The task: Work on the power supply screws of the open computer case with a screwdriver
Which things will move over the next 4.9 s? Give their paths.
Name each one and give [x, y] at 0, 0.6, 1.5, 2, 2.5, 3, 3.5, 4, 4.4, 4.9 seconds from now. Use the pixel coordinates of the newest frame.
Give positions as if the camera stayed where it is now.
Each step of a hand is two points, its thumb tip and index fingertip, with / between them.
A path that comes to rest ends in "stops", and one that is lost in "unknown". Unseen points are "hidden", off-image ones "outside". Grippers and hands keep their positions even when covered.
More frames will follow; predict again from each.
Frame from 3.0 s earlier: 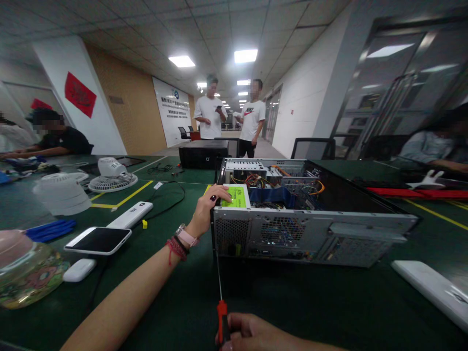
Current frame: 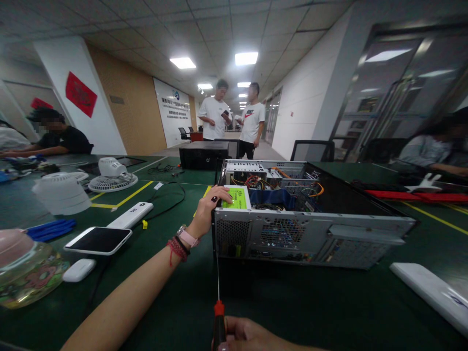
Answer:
red and black screwdriver: [219, 306] [218, 305] [221, 304] [223, 303] [222, 303] [219, 311] [221, 320] [214, 322] [217, 323] [215, 315]
right hand: outside/[211, 344] outside/[208, 337] outside/[213, 336] outside/[214, 338] outside/[215, 337] outside/[208, 336] outside/[219, 333] outside/[217, 332] [213, 349]/[215, 328] outside/[208, 325]

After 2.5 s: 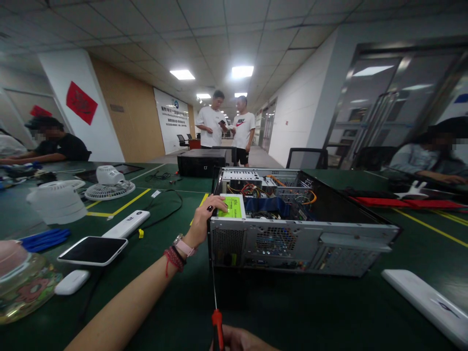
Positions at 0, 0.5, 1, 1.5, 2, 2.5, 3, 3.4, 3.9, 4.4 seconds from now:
red and black screwdriver: [216, 313] [213, 321] [215, 331] [208, 333] [211, 335] [209, 326] [210, 323] [211, 321] stops
right hand: outside/[209, 349] outside/[202, 349] outside/[213, 344] outside/[211, 344] outside/[209, 340] outside/[202, 337] outside/[204, 334] outside/[211, 332] stops

